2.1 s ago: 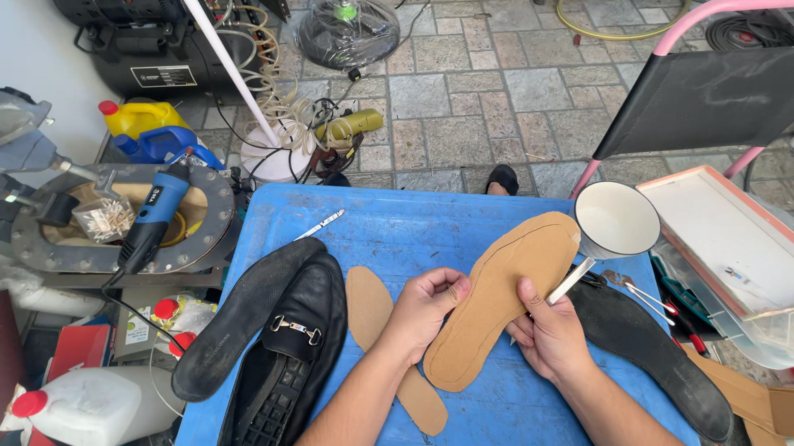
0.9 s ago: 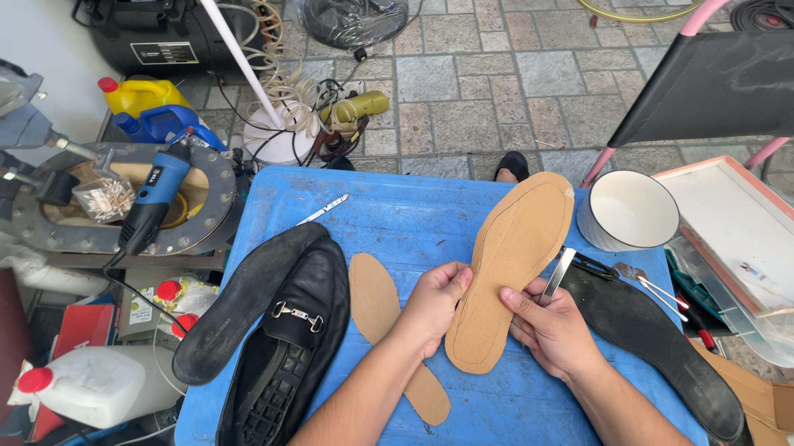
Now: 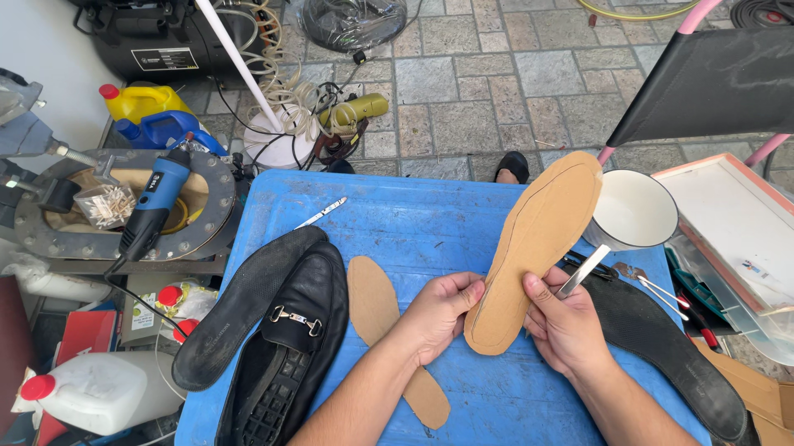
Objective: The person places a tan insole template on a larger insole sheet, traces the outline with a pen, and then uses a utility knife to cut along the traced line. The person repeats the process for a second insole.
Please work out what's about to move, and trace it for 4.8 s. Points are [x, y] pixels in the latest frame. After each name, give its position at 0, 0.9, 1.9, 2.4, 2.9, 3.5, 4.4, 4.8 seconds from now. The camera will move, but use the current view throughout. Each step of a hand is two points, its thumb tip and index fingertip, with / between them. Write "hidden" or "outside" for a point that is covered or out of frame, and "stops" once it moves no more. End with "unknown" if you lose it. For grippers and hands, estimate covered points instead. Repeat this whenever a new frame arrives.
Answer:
large tan insole sheet with traced outline: [531, 250] [580, 238] [583, 244] [600, 245] [624, 245] [572, 236] [470, 238] [481, 267]
metal scalpel-style knife: [578, 278] [588, 282] [584, 287] [592, 287] [604, 291] [580, 272] [511, 295] [529, 287]
left hand: [481, 281]/[494, 286] [476, 276]/[488, 282] [477, 273]/[494, 283] [484, 280]/[495, 280] [485, 286]/[505, 283] [499, 302]/[495, 268] [445, 259]/[463, 275] [466, 268]/[465, 264]
right hand: [533, 278]/[521, 277] [551, 268]/[543, 280] [563, 268]/[550, 273] [569, 266]/[553, 270] [573, 271]/[559, 279] [547, 279]/[531, 282] [496, 310]/[487, 309] [506, 305]/[501, 303]

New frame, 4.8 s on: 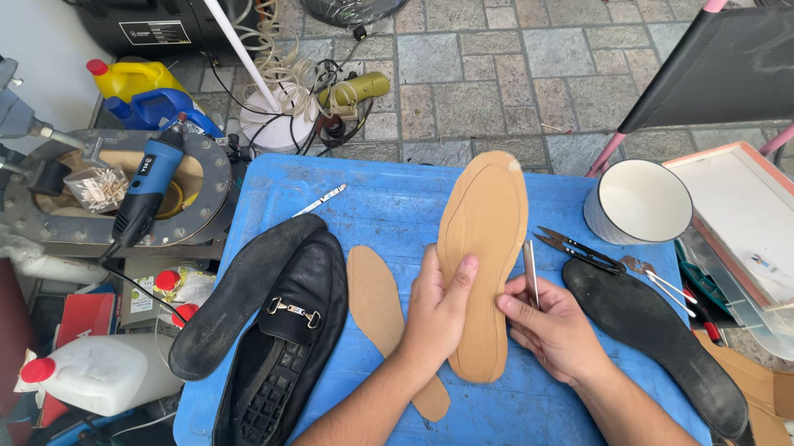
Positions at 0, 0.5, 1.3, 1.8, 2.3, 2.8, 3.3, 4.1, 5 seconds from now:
large tan insole sheet with traced outline: [483, 260] [473, 269] [467, 279] [474, 284] [472, 285] [467, 287] [467, 289] [465, 290] [461, 281]
metal scalpel-style knife: [532, 280] [524, 282] [576, 269] [560, 303] [548, 307] [530, 315] [533, 320] [531, 330] [558, 345]
left hand: [467, 263]/[465, 258] [459, 254]/[460, 255] [471, 275]/[414, 214] [483, 281]/[468, 228] [479, 275]/[464, 228] [472, 268]/[454, 228] [470, 267]/[453, 227] [469, 267]/[450, 224] [463, 257]/[444, 218]
right hand: [508, 299]/[503, 297] [507, 300]/[500, 297] [575, 267]/[550, 266] [528, 277]/[536, 272] [516, 278]/[522, 282] [498, 282]/[514, 291] [502, 287]/[513, 297] [501, 301]/[512, 309] [525, 309]/[529, 314]

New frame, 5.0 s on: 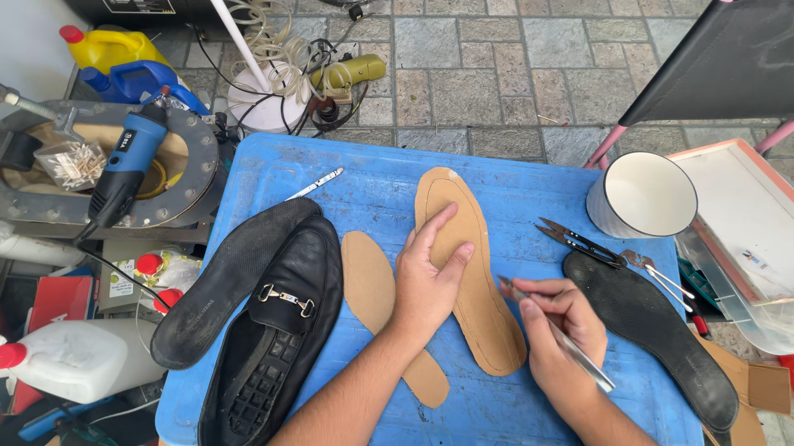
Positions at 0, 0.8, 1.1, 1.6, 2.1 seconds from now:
metal scalpel-style knife: [561, 337] [541, 321] [530, 326] [532, 333] [540, 349]
right hand: [529, 300]/[533, 305] [511, 290]/[516, 297] [503, 293]/[516, 304] [501, 305]/[513, 309] [508, 323]/[521, 324]

